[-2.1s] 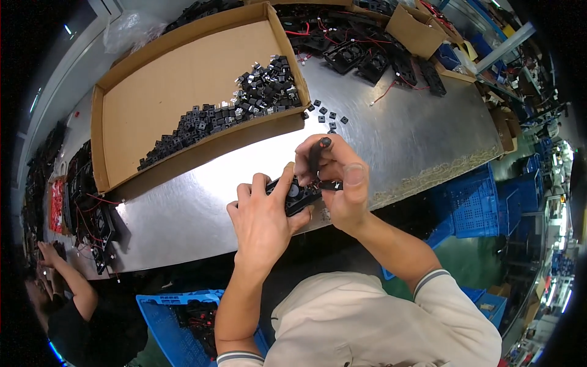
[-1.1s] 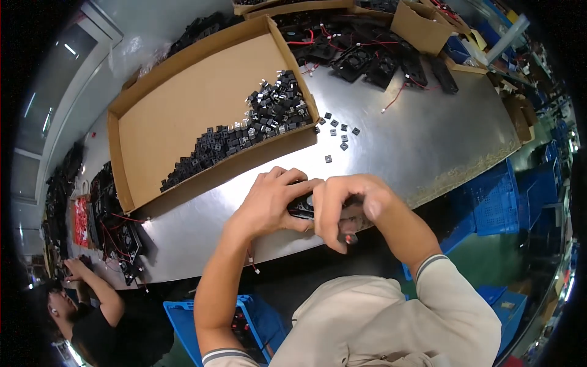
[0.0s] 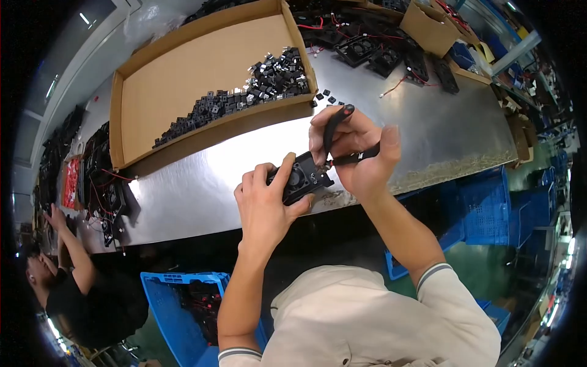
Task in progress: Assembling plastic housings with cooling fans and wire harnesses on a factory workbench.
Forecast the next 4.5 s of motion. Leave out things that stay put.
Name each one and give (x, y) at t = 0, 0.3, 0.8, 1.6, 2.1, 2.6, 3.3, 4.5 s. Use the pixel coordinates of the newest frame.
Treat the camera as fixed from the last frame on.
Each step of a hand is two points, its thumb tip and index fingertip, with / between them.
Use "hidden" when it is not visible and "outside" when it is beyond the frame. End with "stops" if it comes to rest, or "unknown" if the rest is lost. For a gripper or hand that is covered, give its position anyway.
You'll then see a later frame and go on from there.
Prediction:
black-handled cutting pliers: (338, 151) (314, 161) (305, 162) (315, 170) (322, 163) (283, 173) (366, 106) (417, 136)
black plastic fan housing with wires: (293, 182) (294, 187) (292, 183) (290, 179) (289, 179) (288, 180) (255, 184) hidden
left hand: (303, 201)/(292, 159) (305, 202)/(296, 159) (302, 200)/(293, 156) (304, 196)/(288, 156) (303, 196)/(287, 156) (304, 198)/(289, 158) (264, 202)/(248, 161) (240, 184)/(242, 169)
right hand: (409, 121)/(310, 125) (383, 129)/(297, 132) (382, 130)/(297, 131) (413, 206)/(336, 172) (423, 177)/(331, 145) (382, 185)/(307, 156) (396, 87)/(361, 87) (413, 157)/(401, 139)

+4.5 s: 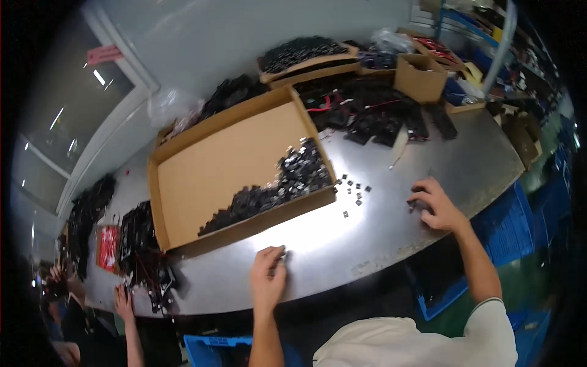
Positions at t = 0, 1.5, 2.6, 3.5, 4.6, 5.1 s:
black plastic fan housing with wires: hidden hidden (331, 273) (301, 279) (303, 290) (292, 289)
small black socket with metal tabs: hidden hidden hidden hidden (291, 163) (329, 252)
left hand: (282, 263)/(283, 250) (367, 301)/(370, 285) (290, 286)/(256, 260) (309, 287)/(296, 252) (295, 309)/(301, 261) (281, 304)/(290, 258)
right hand: (427, 214)/(414, 201) (432, 97)/(427, 65) (338, 272)/(330, 247) (330, 266)/(324, 259) (290, 167)/(290, 161) (330, 247)/(323, 239)

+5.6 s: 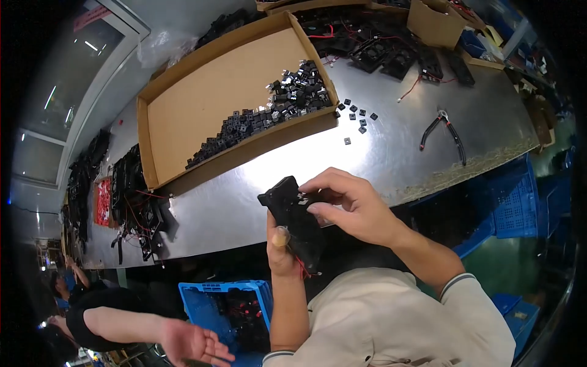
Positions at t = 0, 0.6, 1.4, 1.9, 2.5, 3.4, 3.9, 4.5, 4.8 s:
black plastic fan housing with wires: (295, 225) (307, 207) (315, 195) (323, 196) stops
left hand: (279, 229)/(286, 193) (325, 226)/(310, 193) (325, 212)/(317, 169) (327, 218)/(322, 172) (326, 219)/(321, 173) (324, 218)/(320, 174) (328, 216)/(321, 172) (328, 219)/(320, 176) (324, 218)/(319, 175)
right hand: (317, 210)/(304, 196) (336, 205)/(326, 177) (347, 193)/(345, 187) (354, 188)/(351, 180) (349, 196)/(347, 188) (353, 156)/(349, 145) (347, 192)/(344, 183) (352, 206)/(343, 197) (474, 134)/(451, 103)

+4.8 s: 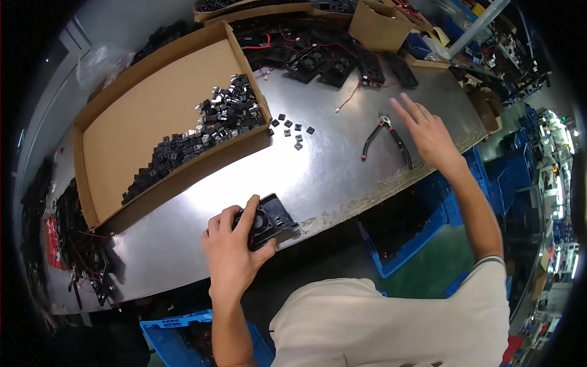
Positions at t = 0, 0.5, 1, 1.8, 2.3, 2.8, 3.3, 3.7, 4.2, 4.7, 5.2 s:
black-handled cutting pliers: (385, 135) (356, 158) (310, 183) (282, 201) (273, 215) (281, 223) (303, 206) (295, 209) (289, 216) (282, 217) (265, 225)
black plastic fan housing with wires: (259, 225) (256, 225) (257, 222) (256, 219) (257, 218) (256, 218) (258, 219) (256, 217) (257, 218) (256, 218) (254, 205)
left hand: (265, 246)/(252, 202) (271, 244)/(253, 203) (267, 241)/(254, 196) (267, 238)/(253, 194) (268, 238)/(251, 201) (268, 238)/(253, 195) (270, 237)/(252, 197) (269, 236)/(251, 194) (270, 237)/(252, 195) (271, 235)/(253, 193) (257, 223)/(265, 187)
right hand: (416, 135)/(389, 107) (362, 176)/(335, 139) (388, 120)/(276, 126) (338, 134)/(279, 173) (337, 167)/(270, 198) (336, 197)/(273, 212) (376, 166)/(286, 170) (366, 167)/(280, 169) (355, 181)/(275, 173) (342, 199)/(276, 199) (303, 209)/(261, 236)

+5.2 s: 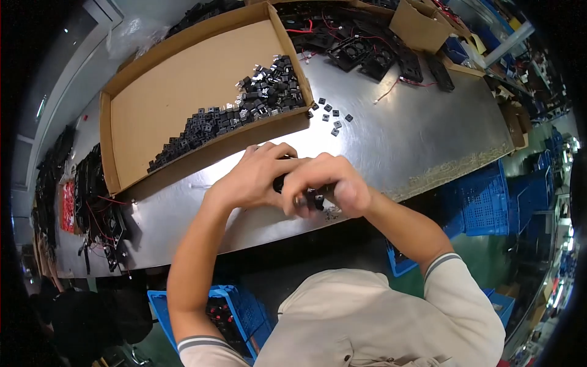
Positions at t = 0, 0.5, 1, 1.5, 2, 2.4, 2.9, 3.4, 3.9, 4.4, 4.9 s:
black-handled cutting pliers: (316, 195) (336, 176) (320, 182) (312, 176) (324, 186) (337, 168) (323, 180) (348, 203) (355, 185) (352, 195) (344, 198)
black plastic fan housing with wires: (289, 182) (291, 193) (291, 196) (286, 192) (283, 184) (292, 197) (294, 201) (288, 198) stops
left hand: (289, 200)/(302, 166) (300, 213)/(285, 173) (303, 216)/(286, 172) (297, 210)/(288, 181) (289, 211)/(300, 169) (303, 220)/(292, 174) (299, 220)/(293, 174) (301, 214)/(286, 174) stops
right hand: (354, 186)/(297, 211) (391, 153)/(312, 144) (357, 167)/(299, 149) (337, 153)/(294, 176) (367, 176)/(302, 210) (405, 133)/(311, 131) (366, 142)/(295, 150) (423, 225)/(344, 193) (435, 187)/(353, 160) (431, 200)/(345, 171) (424, 209)/(337, 173)

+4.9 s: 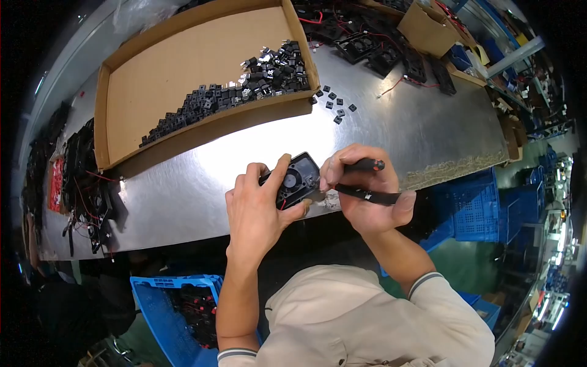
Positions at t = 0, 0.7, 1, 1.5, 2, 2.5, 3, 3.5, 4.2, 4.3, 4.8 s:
black-handled cutting pliers: (350, 183) (337, 178) (329, 158) (375, 115) (408, 146) (429, 135) stops
black plastic fan housing with wires: (285, 184) (284, 187) (289, 184) (272, 199) (75, 163) hidden hidden hidden hidden hidden hidden
black plastic dual-fan housing with wires: (441, 75) (441, 75) (441, 75) (441, 75) (441, 75) (441, 75) (441, 75) (477, 89) (301, 200) (272, 190) (276, 228)
left hand: (298, 205)/(284, 159) (297, 208)/(284, 162) (301, 208)/(289, 160) (290, 216)/(270, 171) (87, 190)/(76, 149) (209, 142)/(245, 102) (341, 299)/(355, 289) (336, 290)/(361, 281) (266, 217)/(257, 175) (260, 206)/(249, 170) (261, 198)/(261, 173)
right hand: (432, 198)/(343, 156) (420, 176)/(325, 153) (389, 123)/(323, 128) (398, 85)/(363, 86) (403, 157)/(402, 133) (375, 163)/(365, 140) (426, 85)/(441, 72) (483, 106)/(477, 101) (338, 191)/(325, 182) (324, 217)/(311, 195) (324, 229)/(297, 232)

